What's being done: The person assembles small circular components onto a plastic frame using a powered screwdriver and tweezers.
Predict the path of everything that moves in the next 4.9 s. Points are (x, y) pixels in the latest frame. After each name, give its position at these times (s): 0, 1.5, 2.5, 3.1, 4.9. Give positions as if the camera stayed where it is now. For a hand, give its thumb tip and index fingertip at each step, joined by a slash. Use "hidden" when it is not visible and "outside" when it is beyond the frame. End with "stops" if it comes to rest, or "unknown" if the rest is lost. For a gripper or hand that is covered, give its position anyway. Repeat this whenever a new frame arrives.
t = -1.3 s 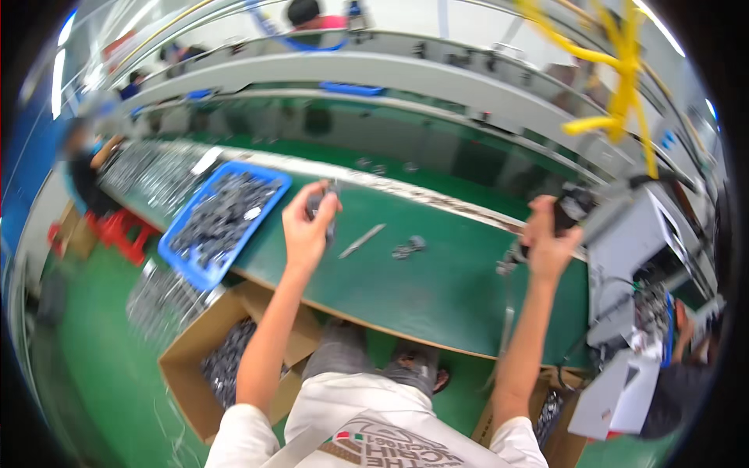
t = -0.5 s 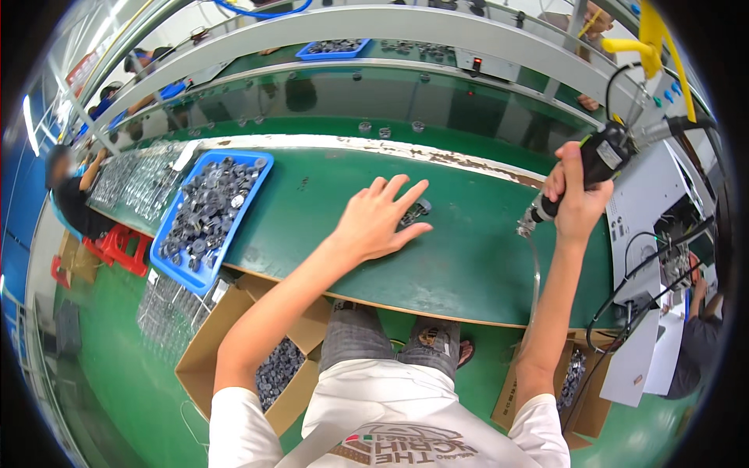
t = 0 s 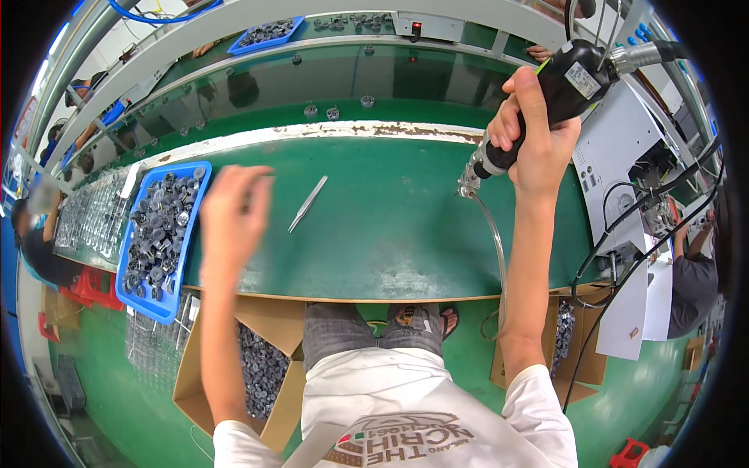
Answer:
black powered screwdriver: (541, 111) (484, 154) (506, 123) (469, 143) (460, 152)
gray round plug: (310, 111) (310, 111) (363, 109) (414, 212) (411, 208)
left hand: (262, 184)/(266, 176) (391, 234)/(390, 224) (358, 115)/(360, 110) (408, 232)/(412, 220) (408, 222)/(423, 187)
right hand: (521, 68)/(506, 89) (565, 64)/(504, 70) (570, 73)/(518, 79) (532, 90)/(480, 95) (517, 90)/(473, 100)

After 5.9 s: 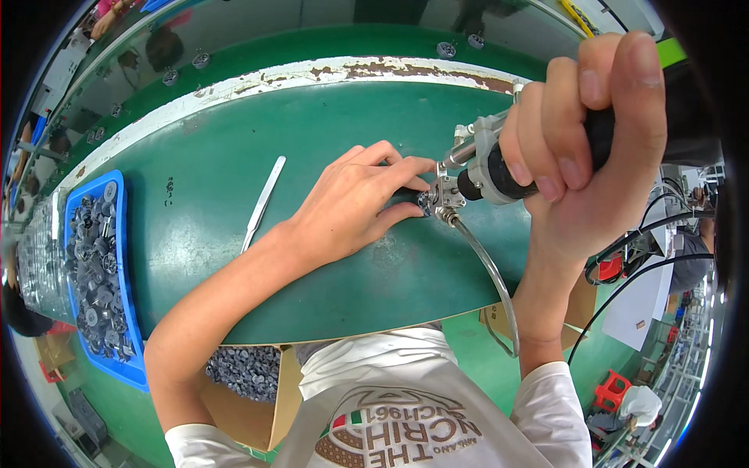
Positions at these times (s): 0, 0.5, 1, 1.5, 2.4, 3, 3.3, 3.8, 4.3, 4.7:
black powered screwdriver: (562, 146) (660, 193) (654, 131) (660, 133) (605, 203) (599, 192) (592, 186) (626, 221) (596, 177) (585, 159)
gray round plug: (427, 204) (423, 189) (426, 182) stops
gray round plug: (201, 58) (201, 58) (201, 58) (256, 51) (424, 227) (423, 225) (421, 224) (433, 229) stops
left hand: (413, 212)/(433, 167) (408, 205)/(431, 149) (278, 81)/(275, 70) (272, 57)/(274, 49) (397, 233)/(410, 220) (406, 236)/(411, 221) (405, 233)/(408, 220) (397, 236)/(421, 226) stops

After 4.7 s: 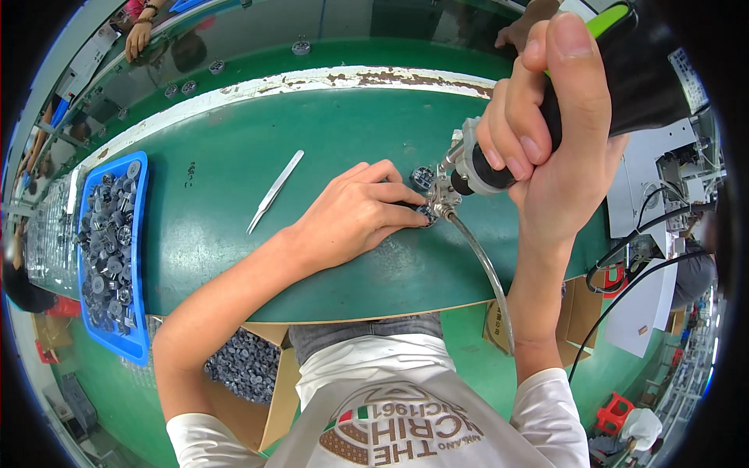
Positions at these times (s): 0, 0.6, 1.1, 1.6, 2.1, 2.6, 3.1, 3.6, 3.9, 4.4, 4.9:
black powered screwdriver: (544, 123) (587, 145) (638, 153) (654, 140) (639, 149) (574, 120) (567, 109) (553, 95) (605, 124) (574, 99) (587, 119)
gray round plug: (427, 214) (427, 215) (406, 227) stops
gray round plug: (301, 47) (301, 47) (301, 47) (354, 38) (429, 195) (419, 193) (415, 196) (414, 195) (422, 197) (433, 199) (428, 203)
left hand: (398, 228)/(421, 219) (400, 226)/(420, 218) (336, 86)/(335, 78) (350, 54)/(340, 49) (393, 193)/(395, 178) (401, 200)/(405, 187) (403, 203)/(405, 188) (404, 203)/(407, 187) (407, 203)/(412, 189) (400, 205)/(420, 195) (405, 193)/(411, 177)
right hand: (579, 21)/(524, 52) (671, 76)/(613, 77) (685, 99)/(635, 79) (673, 81)/(619, 77) (669, 80)/(605, 74) (599, 20)/(545, 49) (570, 20)/(522, 49) (542, 7)/(517, 75) (653, 38)/(589, 37) (588, 18)/(540, 39) (635, 45)/(573, 49)

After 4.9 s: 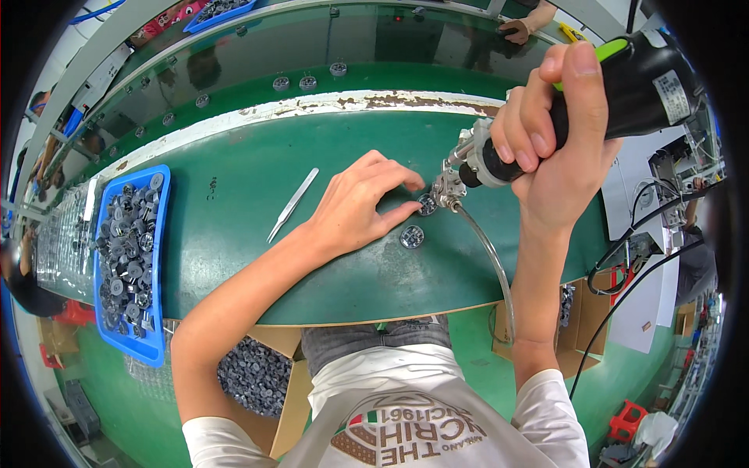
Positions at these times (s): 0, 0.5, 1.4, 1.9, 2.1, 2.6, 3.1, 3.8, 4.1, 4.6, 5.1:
black powered screwdriver: (556, 124) (559, 126) (566, 130) (545, 114) (541, 111) (528, 102) (513, 88) (587, 114) (586, 112) (565, 117) (543, 109)
gray round plug: (281, 83) (281, 83) (281, 83) (281, 83) (281, 83) (281, 83) (281, 83) (281, 83) (384, 69) (416, 191) (405, 191)
left hand: (411, 206)/(416, 191) (410, 205)/(416, 196) (417, 204)/(419, 192) (418, 216)/(417, 192) (418, 216)/(417, 192) (418, 216)/(416, 193) (417, 214)/(416, 193) (349, 101)/(350, 93) (376, 79)/(375, 71) (395, 199)/(403, 187) (396, 205)/(406, 195)

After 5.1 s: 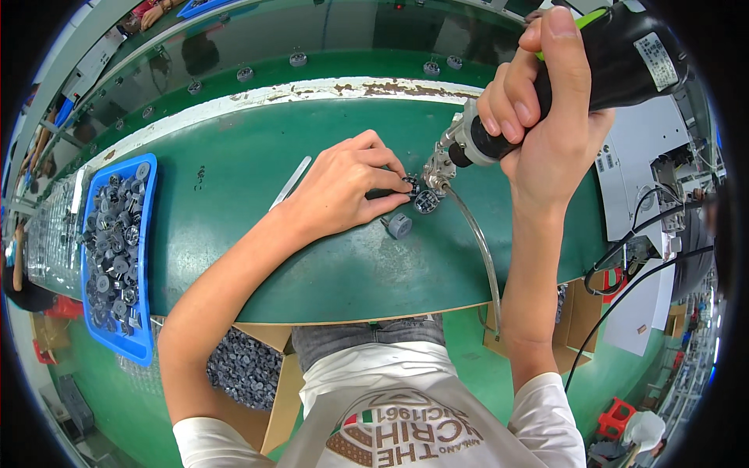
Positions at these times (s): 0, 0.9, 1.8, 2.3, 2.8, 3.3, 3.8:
black powered screwdriver: (565, 107) (524, 91) (546, 66) (521, 57) (502, 46) (595, 60) (557, 37)
gray round plug: (411, 186) (408, 185) (412, 161) (410, 159) (413, 159) (404, 168) (404, 168)
gray round plug: (245, 74) (245, 74) (245, 74) (245, 74) (245, 74) (245, 74) (344, 53)
left hand: (393, 198)/(404, 188) (394, 198)/(404, 189) (391, 190)/(406, 179) (394, 190)/(407, 179) (395, 191)/(406, 182) (365, 135)/(366, 127) (338, 77)/(339, 72)

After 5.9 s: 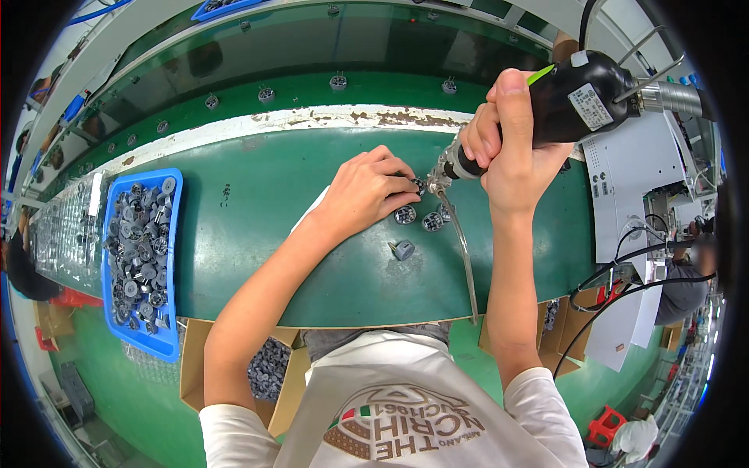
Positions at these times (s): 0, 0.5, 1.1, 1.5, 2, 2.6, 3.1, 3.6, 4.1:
black powered screwdriver: (521, 126) (512, 121) (572, 143) (552, 129) (527, 118) (515, 113) (506, 108) (628, 195) (622, 208)
gray round plug: (446, 212) (446, 212) (446, 212) (446, 212) (446, 212) (446, 212) (446, 212) (446, 212) (422, 201)
left hand: (412, 199)/(407, 191) (413, 200)/(409, 190) (410, 193)/(413, 183) (414, 197)/(418, 188) (413, 198)/(416, 189) (414, 198)/(418, 188) (415, 198)/(416, 190) (442, 240)/(441, 187) (433, 207)/(426, 192)
right hand: (501, 68)/(495, 100) (497, 67)/(487, 87) (611, 80)/(566, 94) (557, 67)/(528, 86) (515, 58)/(494, 85) unknown

